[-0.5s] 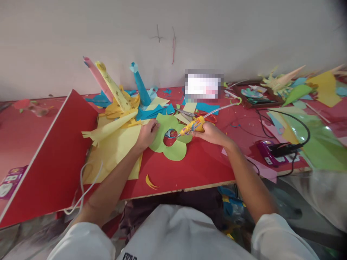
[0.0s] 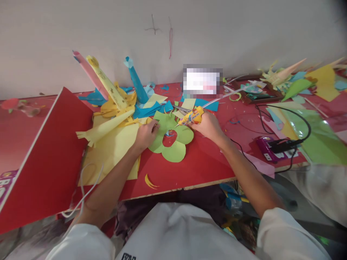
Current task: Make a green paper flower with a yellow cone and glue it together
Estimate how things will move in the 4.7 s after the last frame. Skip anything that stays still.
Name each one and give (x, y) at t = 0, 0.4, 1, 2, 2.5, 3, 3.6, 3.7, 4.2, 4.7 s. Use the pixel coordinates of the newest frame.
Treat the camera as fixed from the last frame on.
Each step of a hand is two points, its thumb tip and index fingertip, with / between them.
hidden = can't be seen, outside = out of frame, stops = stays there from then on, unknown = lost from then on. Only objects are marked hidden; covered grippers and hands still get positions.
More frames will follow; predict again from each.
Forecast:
yellow hot glue gun: (193, 117) (186, 118) (191, 121) (215, 127) (218, 128) stops
green paper flower: (170, 139) (171, 140) (171, 140) (169, 138) (166, 134) (173, 124) (194, 100) (192, 103) (195, 113) (220, 99)
pale yellow paper cone: (105, 127) (105, 127) (105, 127) (105, 127) (105, 127) (93, 134) (161, 121) (163, 121) (163, 113) (163, 113)
long translucent glue stick: (222, 97) (214, 99) (232, 96) (230, 109) (234, 107) stops
left hand: (158, 126)/(158, 127) (158, 127)/(159, 127) (158, 126)/(158, 126) (157, 124)/(157, 127) (153, 119)/(151, 124) (126, 121)/(124, 113) (165, 116)/(158, 110) (169, 119)/(162, 111) (193, 146)/(207, 144) (203, 115)/(204, 115)
right hand: (188, 123)/(192, 116) (189, 121)/(187, 114) (195, 124)/(191, 121) (215, 125)/(218, 123) (194, 114)/(188, 107) (189, 116)/(185, 114) (210, 104)/(210, 103) (209, 104)/(209, 103) (208, 105)/(203, 104) (227, 97)/(207, 101)

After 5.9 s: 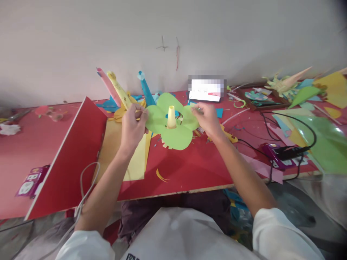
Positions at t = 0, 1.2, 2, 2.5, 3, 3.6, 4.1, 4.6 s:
yellow hot glue gun: (227, 134) (227, 134) (227, 134) (227, 134) (219, 133) (219, 126) (222, 129) (222, 129)
green paper flower: (171, 123) (174, 144) (174, 145) (176, 140) (168, 138) (167, 142) (168, 141) (162, 144)
pale yellow paper cone: (171, 118) (171, 118) (171, 118) (173, 119) (160, 115) (165, 122) (150, 118) (140, 121)
green paper offcut: (185, 127) (185, 127) (185, 127) (185, 127) (185, 127) (185, 127) (185, 127) (178, 116)
left hand: (151, 110)/(146, 114) (168, 143)/(167, 131) (169, 141)/(166, 127) (177, 127)/(176, 115) (168, 123)/(166, 116) (175, 126)/(169, 127) (160, 124)/(156, 121) (149, 128)/(146, 126)
right hand: (188, 106)/(192, 114) (178, 139)/(174, 126) (181, 133)/(175, 126) (207, 118)/(201, 119) (219, 138)/(220, 126) (219, 132)/(219, 121) (192, 123)/(186, 109) (181, 110)/(182, 111)

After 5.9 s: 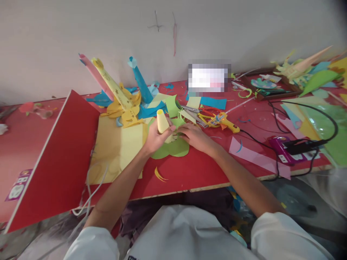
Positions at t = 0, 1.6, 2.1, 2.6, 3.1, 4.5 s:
green paper flower: (170, 143) (149, 130) (135, 126) (127, 128) stops
pale yellow paper cone: (163, 123) (133, 104) (122, 103) (120, 115) stops
green paper offcut: (171, 105) (171, 105) (171, 105) (171, 105) (171, 106) (163, 126)
left hand: (176, 129)/(170, 128) (150, 113)/(141, 101) (137, 110)/(123, 101) (148, 113)/(146, 102) (164, 129)/(168, 129) (162, 122)/(162, 122)
right hand: (180, 136)/(174, 134) (187, 123)/(182, 127) (185, 124)/(180, 128) (185, 125)/(180, 128) (180, 118)/(174, 115) (179, 118)/(172, 117)

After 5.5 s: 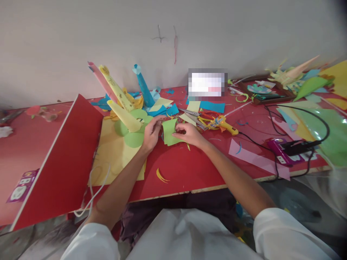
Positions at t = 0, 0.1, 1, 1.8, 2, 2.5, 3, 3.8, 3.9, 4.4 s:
yellow hot glue gun: (224, 125) (224, 125) (224, 125) (225, 123) (228, 121) (235, 111) (244, 114) (238, 121) stops
long translucent glue stick: (237, 109) (237, 109) (237, 109) (239, 107) (242, 105) (231, 123) (217, 146) stops
left hand: (161, 121)/(165, 120) (159, 120)/(165, 118) (164, 122)/(162, 124) (162, 121)/(160, 123) stops
right hand: (170, 135)/(177, 135) (171, 133)/(177, 133) (172, 130)/(171, 134) (229, 122)/(229, 126) (232, 122)/(232, 123) (238, 117)/(240, 113) (249, 118)/(247, 113) (208, 121)/(208, 118) (207, 121)/(207, 118) (206, 118)/(212, 114)

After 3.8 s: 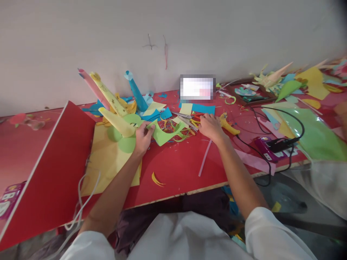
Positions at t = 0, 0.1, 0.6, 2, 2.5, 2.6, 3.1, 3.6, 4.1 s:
green paper offcut: (163, 134) (164, 134) (164, 134) (165, 135) (166, 126) (167, 121) (162, 95) (169, 136) (172, 128)
yellow-handled scissors: (191, 119) (191, 119) (193, 116) (171, 131) (179, 123) (179, 123) (191, 117) (193, 114) (186, 118)
left hand: (155, 125)/(153, 128) (155, 125)/(153, 128) (155, 125)/(153, 127) (164, 129)/(159, 120) (166, 128)/(160, 136) (164, 123)/(158, 131) (155, 99)/(153, 103) (167, 126)/(165, 133) (172, 110)/(169, 116)
right hand: (200, 124)/(201, 121) (199, 124)/(199, 121) (198, 121)/(204, 117) (166, 138)/(175, 134) (170, 132)/(178, 130) (171, 132)/(179, 129) (178, 126)/(184, 128) (180, 126)/(182, 127) (177, 127)/(183, 128)

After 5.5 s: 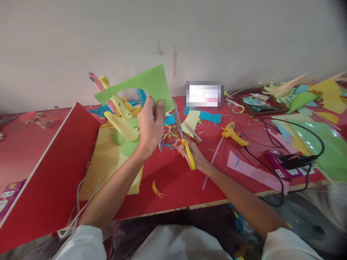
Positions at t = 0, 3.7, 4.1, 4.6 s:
green paper offcut: (149, 87) (164, 108) (165, 107) (176, 124)
yellow-handled scissors: (182, 136) hidden (188, 134) (201, 131)
left hand: (162, 101)/(160, 111) (179, 111)/(165, 126) (179, 111)/(166, 126) (191, 125)/(179, 136)

